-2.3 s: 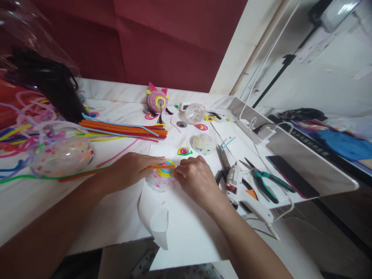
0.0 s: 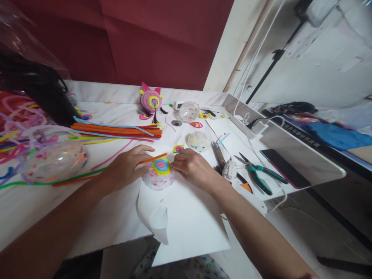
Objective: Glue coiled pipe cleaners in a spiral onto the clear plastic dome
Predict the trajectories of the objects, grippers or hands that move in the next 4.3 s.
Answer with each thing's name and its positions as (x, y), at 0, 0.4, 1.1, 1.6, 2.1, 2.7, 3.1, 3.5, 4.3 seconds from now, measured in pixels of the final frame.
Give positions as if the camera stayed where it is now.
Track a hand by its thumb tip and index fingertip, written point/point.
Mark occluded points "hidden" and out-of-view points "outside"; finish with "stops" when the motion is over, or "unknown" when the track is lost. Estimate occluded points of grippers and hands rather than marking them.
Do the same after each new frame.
clear plastic dome with colorful spiral: (159, 174) (159, 174) (160, 173) (160, 173) (160, 173) (165, 174) (166, 172) (163, 168) (153, 171)
orange pipe cleaner: (140, 163) (139, 163) (138, 163) (138, 163) (137, 163) (152, 174) (160, 182) (158, 178) (155, 104)
torn white paper sheet: (181, 209) (181, 209) (181, 209) (181, 209) (181, 209) (181, 209) (181, 209) (172, 207) (168, 212)
left hand: (151, 165)/(157, 161) (153, 165)/(158, 160) (153, 165)/(156, 161) (152, 164)/(157, 159) (152, 165)/(156, 159) (155, 171)/(165, 169) (156, 176)/(164, 173) (155, 173)/(160, 172) (142, 134)/(154, 126)
right hand: (170, 166)/(172, 171) (171, 165)/(171, 172) (170, 166)/(170, 170) (171, 165)/(171, 169) (168, 164)/(163, 166) (167, 161)/(167, 167) (168, 163)/(165, 167) (175, 161)/(169, 164) (156, 161)/(165, 157)

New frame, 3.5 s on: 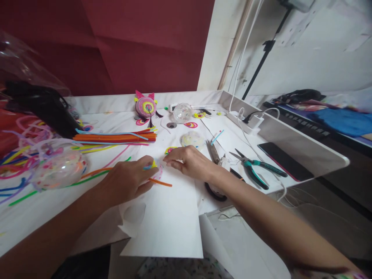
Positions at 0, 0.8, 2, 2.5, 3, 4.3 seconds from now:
clear plastic dome with colorful spiral: (153, 170) (139, 173) (148, 175) stops
orange pipe cleaner: (151, 180) (135, 112) (42, 105) (68, 97) (81, 100) (132, 130)
left hand: (148, 175)/(154, 173) (127, 140)/(139, 131) (139, 175)/(143, 172) (139, 176)/(145, 171) (139, 176)/(146, 169) (139, 177)/(147, 169)
right hand: (166, 162)/(161, 166) (138, 164)/(152, 159) (140, 165)/(138, 167) (142, 165)/(139, 168) (141, 164)/(139, 166) (139, 167)/(142, 161)

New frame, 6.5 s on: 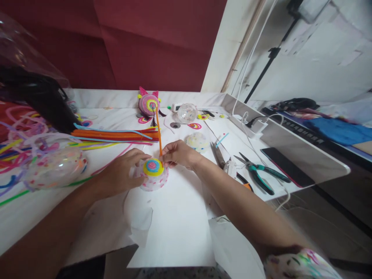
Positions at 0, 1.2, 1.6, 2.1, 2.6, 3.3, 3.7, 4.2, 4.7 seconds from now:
orange pipe cleaner: (159, 133) (121, 136) (113, 151) (114, 154) (113, 155) (112, 155) (112, 155) (112, 157) (108, 159)
left hand: (143, 175)/(151, 161) (152, 153)/(153, 157) (153, 170)/(156, 160) (153, 170)/(155, 165) (154, 170)/(157, 164) (153, 171)/(153, 165) (154, 171)/(154, 166) (153, 170)/(154, 165) (151, 174)/(151, 167)
right hand: (158, 163)/(162, 158) (156, 161)/(159, 159) (155, 163)/(158, 160) (160, 168)/(159, 163) (160, 171)/(156, 164) (166, 162)/(158, 159) (164, 166)/(156, 159) (162, 164)/(152, 163) (162, 164)/(151, 164)

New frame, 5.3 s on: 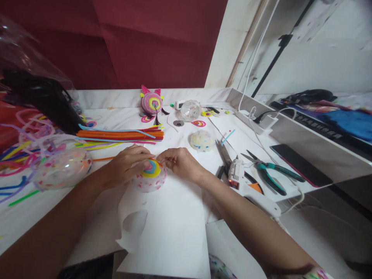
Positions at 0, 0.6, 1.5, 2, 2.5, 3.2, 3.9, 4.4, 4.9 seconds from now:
orange pipe cleaner: (109, 159) (106, 161) (105, 161) (105, 162) (103, 164) (102, 164) (102, 164) (102, 163) (96, 167)
left hand: (149, 161)/(156, 162) (149, 180)/(154, 167) (151, 181)/(153, 167) (150, 180)/(154, 166) (148, 181)/(152, 168) (149, 177)/(150, 170) (149, 173)/(150, 172) (150, 173)/(148, 174) (148, 172)/(153, 163)
right hand: (165, 162)/(154, 166) (166, 166)/(151, 167) (159, 167)/(151, 165) (161, 169)/(152, 161) unknown

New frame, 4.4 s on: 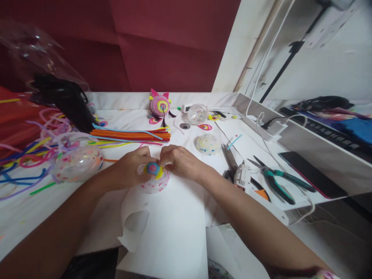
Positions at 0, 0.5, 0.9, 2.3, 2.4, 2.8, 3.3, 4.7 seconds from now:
clear plastic dome with colorful spiral: (154, 174) (152, 175) (152, 175) (155, 180) (155, 180) (154, 180) (153, 179) (164, 179)
orange pipe cleaner: (113, 160) (108, 164) (106, 166) hidden hidden (104, 170) (107, 170) (118, 168)
torn white paper sheet: (164, 217) (164, 217) (164, 217) (144, 231) stops
left hand: (157, 173)/(154, 173) (155, 171)/(159, 163) (147, 173)/(155, 157) unknown
right hand: (165, 167)/(158, 172) (164, 167)/(157, 173) (166, 168)/(155, 169) (167, 183)/(160, 169) (166, 183)/(159, 169) (166, 183)/(157, 171) (165, 184)/(158, 172) (169, 188)/(171, 172)

